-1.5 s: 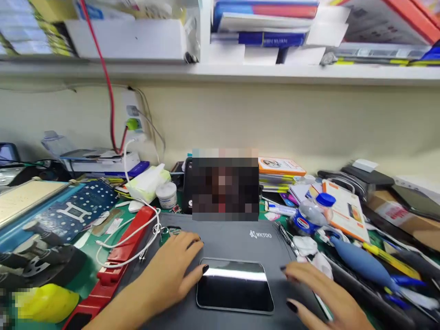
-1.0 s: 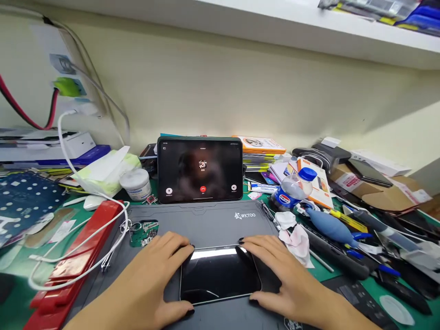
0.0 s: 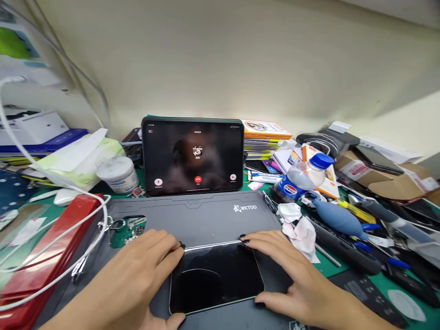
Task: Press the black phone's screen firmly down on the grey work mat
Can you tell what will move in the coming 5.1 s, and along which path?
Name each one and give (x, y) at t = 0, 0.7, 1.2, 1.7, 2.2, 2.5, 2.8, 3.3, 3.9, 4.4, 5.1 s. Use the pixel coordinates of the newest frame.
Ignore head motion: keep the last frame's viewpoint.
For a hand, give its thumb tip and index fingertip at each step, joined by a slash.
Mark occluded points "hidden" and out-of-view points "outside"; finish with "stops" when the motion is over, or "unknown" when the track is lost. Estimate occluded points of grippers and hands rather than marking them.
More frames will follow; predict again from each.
left hand: (170, 291)/(182, 264) (174, 293)/(180, 269) (180, 292)/(187, 262) (179, 274)/(188, 264) (180, 277)/(188, 263) (189, 292)/(187, 262) (185, 284)/(188, 260) (186, 288)/(186, 254) (196, 300)/(187, 250) (179, 296)/(189, 253) (168, 298)/(188, 251)
right hand: (256, 289)/(244, 245) (255, 295)/(246, 246) (254, 295)/(244, 246) (258, 288)/(246, 247) (258, 294)/(242, 250) (256, 291)/(240, 247) (258, 294)/(242, 248) (259, 288)/(242, 245) (259, 285)/(245, 246) (259, 287)/(249, 261) (258, 288)/(246, 273)

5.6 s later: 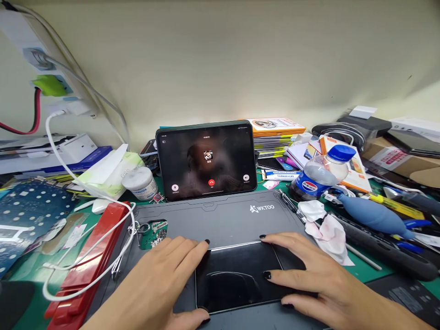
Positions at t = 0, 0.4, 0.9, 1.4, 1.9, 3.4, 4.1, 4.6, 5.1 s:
left hand: (194, 294)/(210, 250) (194, 297)/(206, 252) (201, 301)/(207, 252) (204, 305)/(206, 254) (202, 299)/(208, 254) (191, 295)/(206, 261) (194, 298)/(206, 261) (194, 297)/(206, 262) (191, 294)/(206, 260)

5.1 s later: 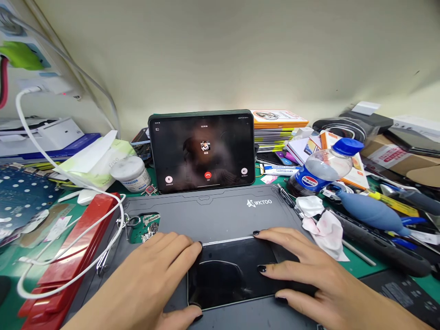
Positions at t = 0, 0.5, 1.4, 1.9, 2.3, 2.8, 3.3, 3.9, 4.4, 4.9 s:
left hand: (184, 289)/(200, 255) (195, 297)/(201, 250) (192, 292)/(202, 248) (195, 292)/(200, 249) (192, 295)/(203, 257) (190, 291)/(203, 254) (189, 295)/(203, 257) (189, 297)/(205, 255) (193, 297)/(205, 260) (194, 296)/(206, 259)
right hand: (279, 283)/(263, 273) (282, 289)/(265, 277) (285, 308)/(262, 227) (285, 318)/(261, 231) (282, 322)/(260, 234) (280, 309)/(261, 233) (279, 289)/(261, 241) (279, 288)/(259, 241) stops

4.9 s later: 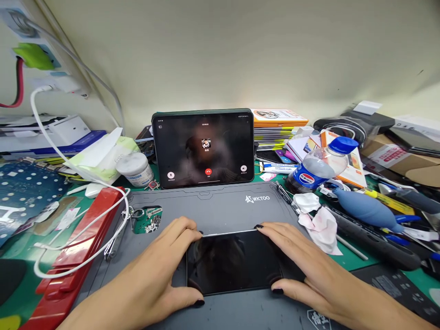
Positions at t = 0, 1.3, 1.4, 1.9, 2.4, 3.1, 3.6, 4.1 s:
right hand: (272, 274)/(254, 231) (275, 268)/(256, 229) (275, 267)/(257, 232) (269, 279)/(260, 233) (270, 280)/(261, 235) (274, 283)/(260, 235) (272, 289)/(259, 239) (274, 294)/(259, 240)

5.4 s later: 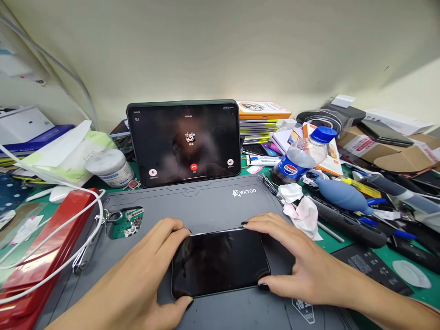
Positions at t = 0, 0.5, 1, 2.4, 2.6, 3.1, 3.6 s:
right hand: (262, 272)/(244, 230) (261, 277)/(244, 230) (262, 276)/(244, 230) (266, 281)/(244, 231) (263, 280)/(241, 231) stops

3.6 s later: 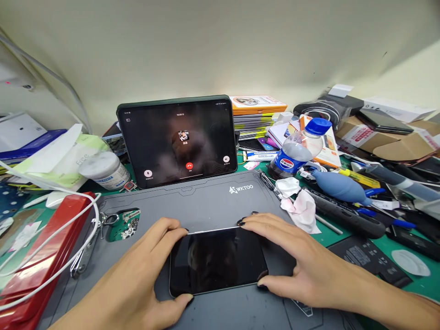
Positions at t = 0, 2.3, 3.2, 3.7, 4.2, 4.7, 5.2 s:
left hand: (174, 281)/(189, 242) (176, 287)/(185, 249) (170, 289)/(181, 253) (170, 288)/(179, 256) (171, 290)/(184, 250) (169, 294)/(183, 255) (167, 295)/(184, 255)
right hand: (261, 273)/(240, 229) (265, 272)/(242, 239) (260, 270)/(241, 252) (257, 269)/(241, 253) (259, 268)/(242, 253) (260, 262)/(247, 254) (260, 263)/(246, 254)

